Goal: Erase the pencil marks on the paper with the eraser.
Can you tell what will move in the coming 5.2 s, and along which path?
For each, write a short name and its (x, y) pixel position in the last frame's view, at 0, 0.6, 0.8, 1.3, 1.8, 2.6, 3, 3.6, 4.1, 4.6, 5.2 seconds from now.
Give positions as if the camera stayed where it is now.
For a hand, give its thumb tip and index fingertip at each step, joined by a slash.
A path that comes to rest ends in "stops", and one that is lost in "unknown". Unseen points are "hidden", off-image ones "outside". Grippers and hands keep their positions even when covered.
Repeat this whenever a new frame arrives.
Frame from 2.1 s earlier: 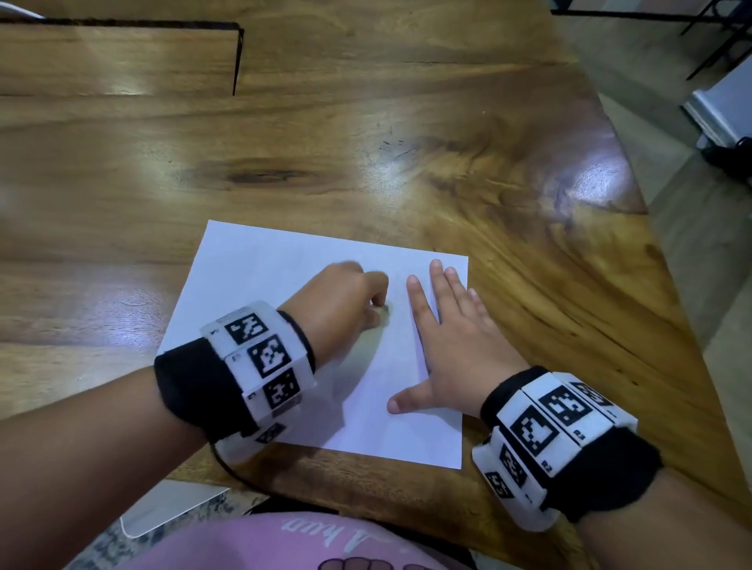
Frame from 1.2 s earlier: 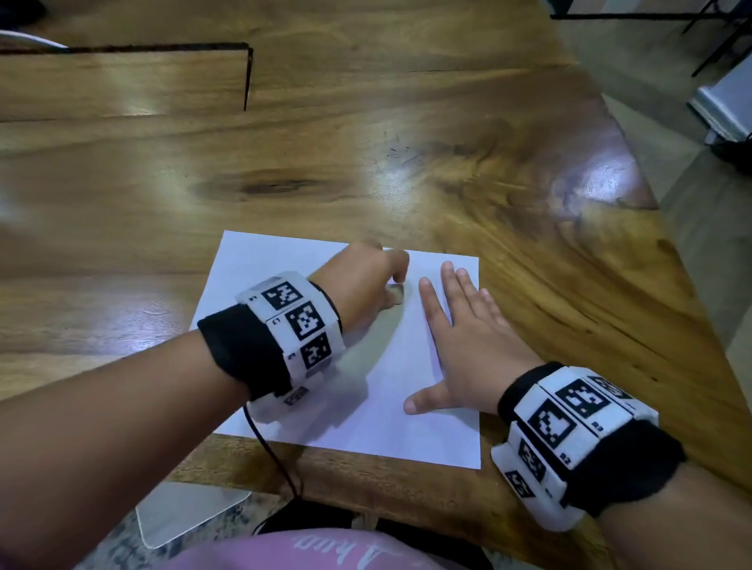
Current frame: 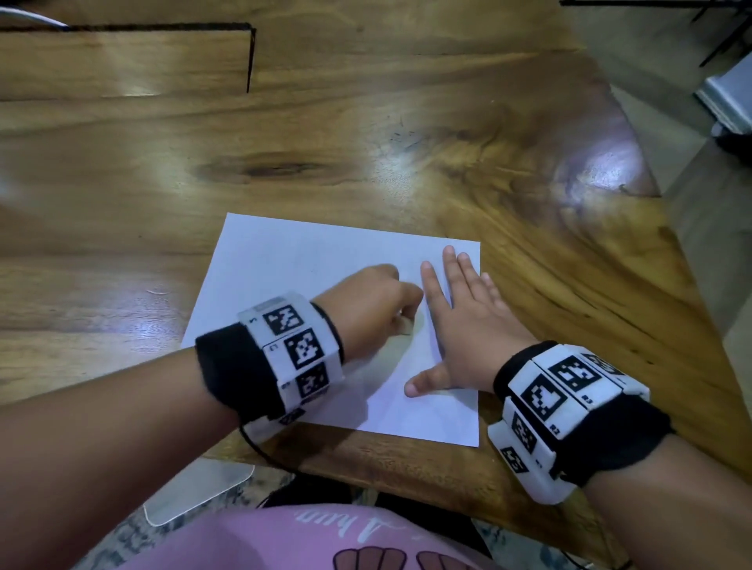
small white eraser: (405, 326) (392, 379) (391, 385) (402, 283) (408, 268) (408, 289) (409, 297) (411, 267) (405, 298) (419, 290) (432, 254)
left hand: (405, 316)/(408, 320) (389, 363)/(383, 368) (377, 392)/(373, 390) (408, 282)/(407, 273) (413, 263)/(411, 257) (410, 282)/(411, 279) (413, 287)/(411, 286) (408, 262)/(411, 264) (408, 292)/(408, 293) (421, 281)/(421, 280) (433, 246)/(434, 245)
right hand: (395, 390)/(426, 258) (396, 389)/(427, 257) (409, 384)/(443, 255) (414, 367)/(438, 243) (414, 367)/(440, 242) (416, 369)/(440, 242) (417, 371)/(443, 243) (417, 370)/(443, 242) (423, 365)/(453, 239) stops

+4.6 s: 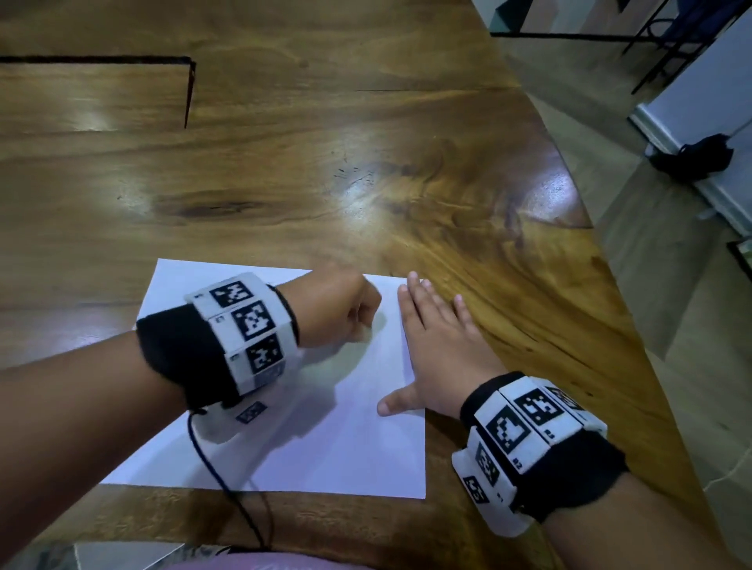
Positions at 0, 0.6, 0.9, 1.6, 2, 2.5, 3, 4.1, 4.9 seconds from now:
small white eraser: (363, 334) (375, 296) (362, 329) (379, 318) (371, 341) (384, 293) (368, 296) (378, 338) (359, 327)
left hand: (365, 324)/(365, 324) (376, 288)/(377, 286) (365, 320)/(363, 321) (380, 306)/(380, 303) (379, 336)/(377, 330) (390, 292)/(387, 286) (375, 295)/(372, 286) (377, 333)/(377, 333) (361, 326)/(361, 322)

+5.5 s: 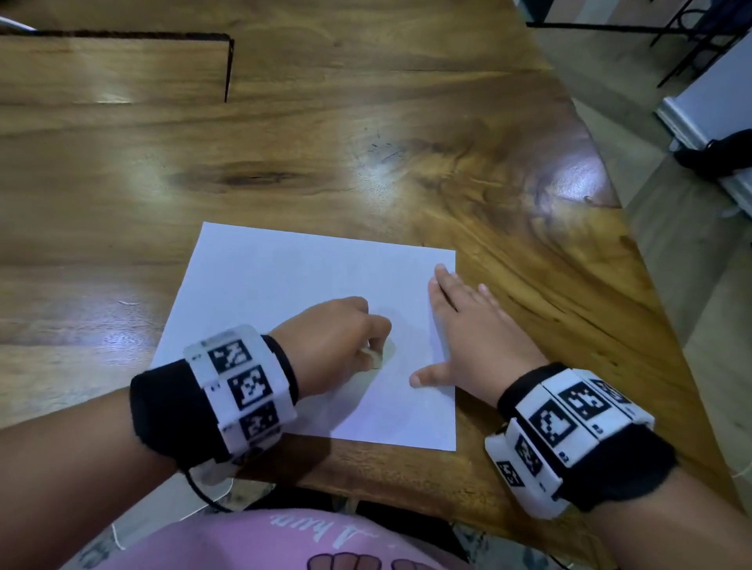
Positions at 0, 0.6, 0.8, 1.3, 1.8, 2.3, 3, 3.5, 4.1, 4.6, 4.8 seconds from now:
small white eraser: (372, 360) (369, 366) (385, 319) (390, 336) (394, 348) (384, 356) (404, 295) (410, 299) (400, 358) (392, 367) (396, 325)
left hand: (379, 350)/(378, 347) (375, 363)/(367, 357) (390, 318)/(390, 311) (390, 329)/(391, 323) (397, 343)/(396, 342) (383, 352)/(377, 354) (407, 291)/(405, 288) (413, 294)/(414, 295) (406, 351)/(403, 350) (394, 359)/(391, 360) (397, 322)/(400, 323)
right hand: (401, 374)/(429, 268) (400, 396)/(432, 273) stops

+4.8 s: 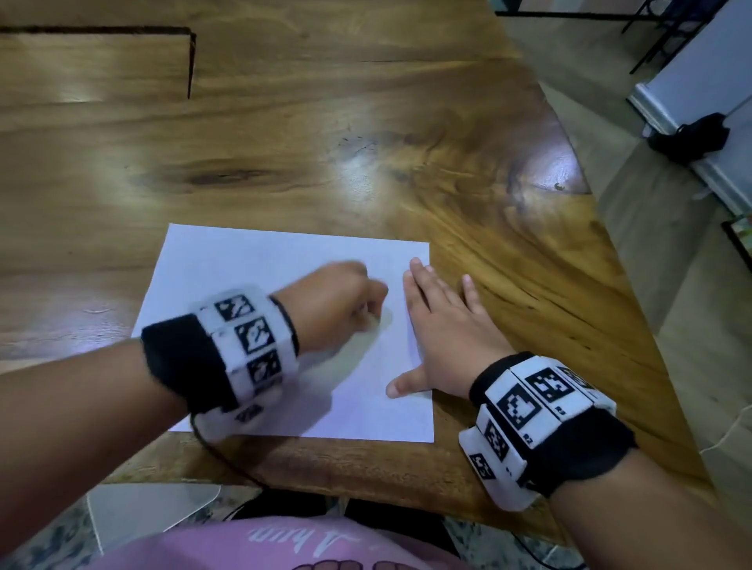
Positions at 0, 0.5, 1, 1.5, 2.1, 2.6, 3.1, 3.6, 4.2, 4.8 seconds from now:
small white eraser: (371, 321) (380, 310) (383, 336) (367, 392) (395, 265) (392, 336) (382, 342) (347, 407) (375, 328) (340, 388)
left hand: (372, 317)/(376, 319) (383, 310)/(384, 305) (384, 329)/(385, 331) (361, 378)/(364, 386) (398, 262)/(396, 257) (395, 333)/(394, 329) (382, 337)/(382, 338) (334, 385)/(341, 372) (372, 321)/(372, 322) (332, 384)/(324, 387)
right hand: (378, 390)/(407, 265) (378, 391)/(407, 266) (380, 394)/(406, 266) (398, 398)/(419, 264) (406, 390)/(424, 260) (406, 391)/(423, 261) (407, 395)/(423, 265) (400, 392)/(402, 274) (377, 393)/(402, 272) (378, 391)/(403, 271)

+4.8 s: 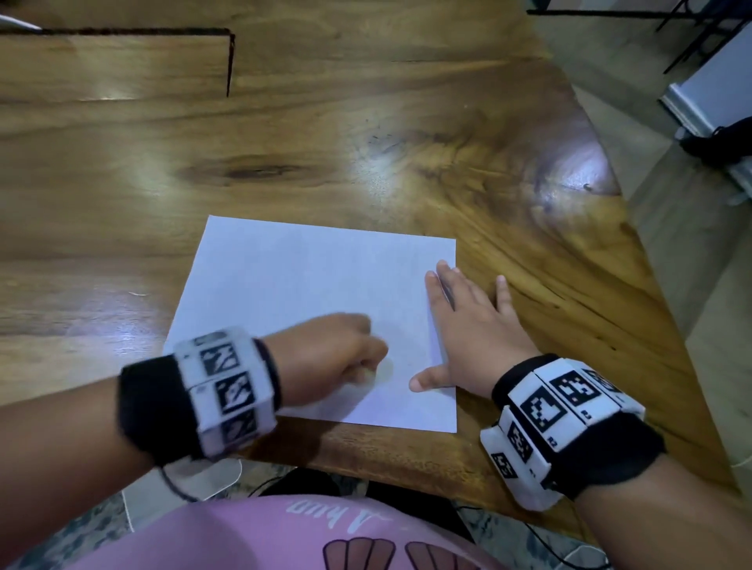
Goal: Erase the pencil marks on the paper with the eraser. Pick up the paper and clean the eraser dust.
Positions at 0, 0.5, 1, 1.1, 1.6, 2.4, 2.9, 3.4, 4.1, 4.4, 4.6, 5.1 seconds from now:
small white eraser: (365, 376) (358, 381) (398, 358) (383, 390) (358, 373) (361, 373) (337, 388) (344, 161) (339, 169) stops
left hand: (358, 372)/(350, 374) (357, 367)/(357, 378) (394, 348)/(389, 356) (377, 377)/(370, 375) (364, 365)/(362, 363) (353, 360)/(357, 370) (328, 369)/(341, 380) (350, 158)/(344, 158) (245, 275)/(248, 228) (255, 382)/(248, 284) stops
right hand: (401, 380)/(429, 266) (401, 380)/(431, 262) (400, 379)/(432, 262) (400, 379)/(431, 262) (400, 381)/(430, 263) (400, 378)/(430, 260) (399, 375)/(432, 257) (400, 374)/(433, 255) (400, 337)/(427, 250) (413, 288)/(455, 214) (415, 281)/(448, 232) (423, 288)/(444, 254)

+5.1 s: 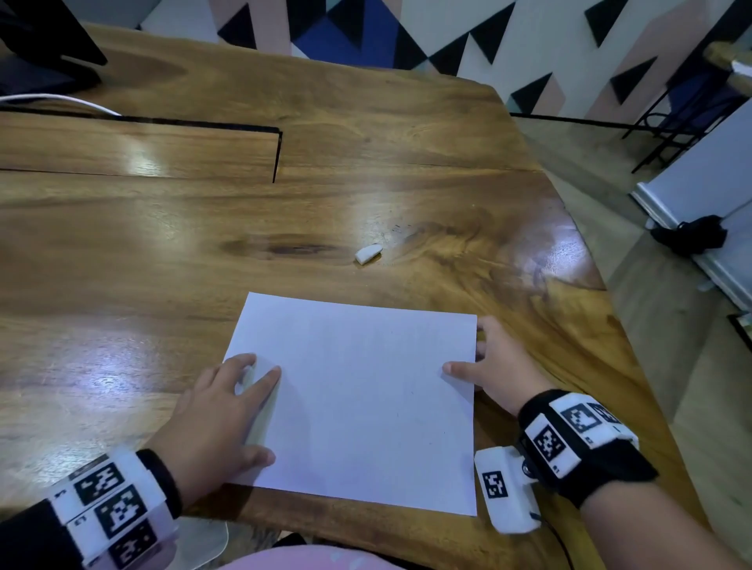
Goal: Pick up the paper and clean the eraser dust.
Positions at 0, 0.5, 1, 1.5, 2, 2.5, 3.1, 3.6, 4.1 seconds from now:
white sheet of paper: (353, 397) (365, 398) (349, 410) (338, 433) outside outside outside outside outside
left hand: (286, 448)/(285, 355) (251, 423)/(256, 358) (222, 401)/(244, 370) (186, 509)/(194, 450) outside outside outside outside outside
right hand: (441, 365)/(459, 336) (468, 388)/(458, 371) (467, 397)/(457, 378) (461, 361)/(451, 359) (284, 415)/(257, 410) outside outside (146, 562)/(149, 542) outside

